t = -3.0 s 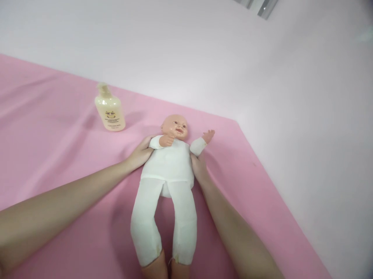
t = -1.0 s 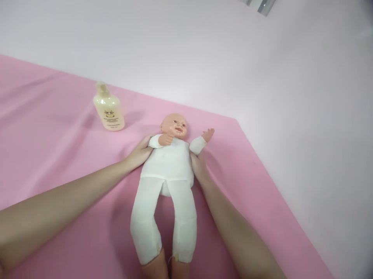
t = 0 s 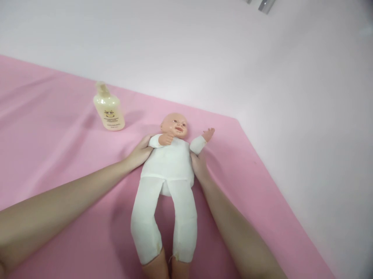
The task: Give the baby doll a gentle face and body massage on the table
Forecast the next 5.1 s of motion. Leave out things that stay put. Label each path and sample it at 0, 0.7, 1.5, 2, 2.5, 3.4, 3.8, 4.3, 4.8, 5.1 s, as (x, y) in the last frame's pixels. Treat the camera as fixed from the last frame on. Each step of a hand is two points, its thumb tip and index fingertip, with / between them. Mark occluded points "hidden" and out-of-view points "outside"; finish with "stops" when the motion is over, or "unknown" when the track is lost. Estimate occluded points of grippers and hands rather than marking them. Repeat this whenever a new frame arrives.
left hand: (157, 146)/(161, 135) (158, 147)/(163, 137) (156, 146)/(161, 136) (157, 143)/(157, 134) (156, 146)/(161, 136) (154, 146)/(162, 136) (153, 140)/(154, 133) (154, 147)/(161, 134) (154, 142)/(151, 129) (155, 139)/(157, 132)

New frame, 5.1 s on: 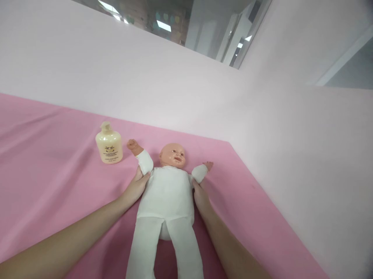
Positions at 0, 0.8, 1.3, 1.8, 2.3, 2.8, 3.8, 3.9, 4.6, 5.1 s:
left hand: (152, 170)/(154, 162) (154, 178)/(157, 165) stops

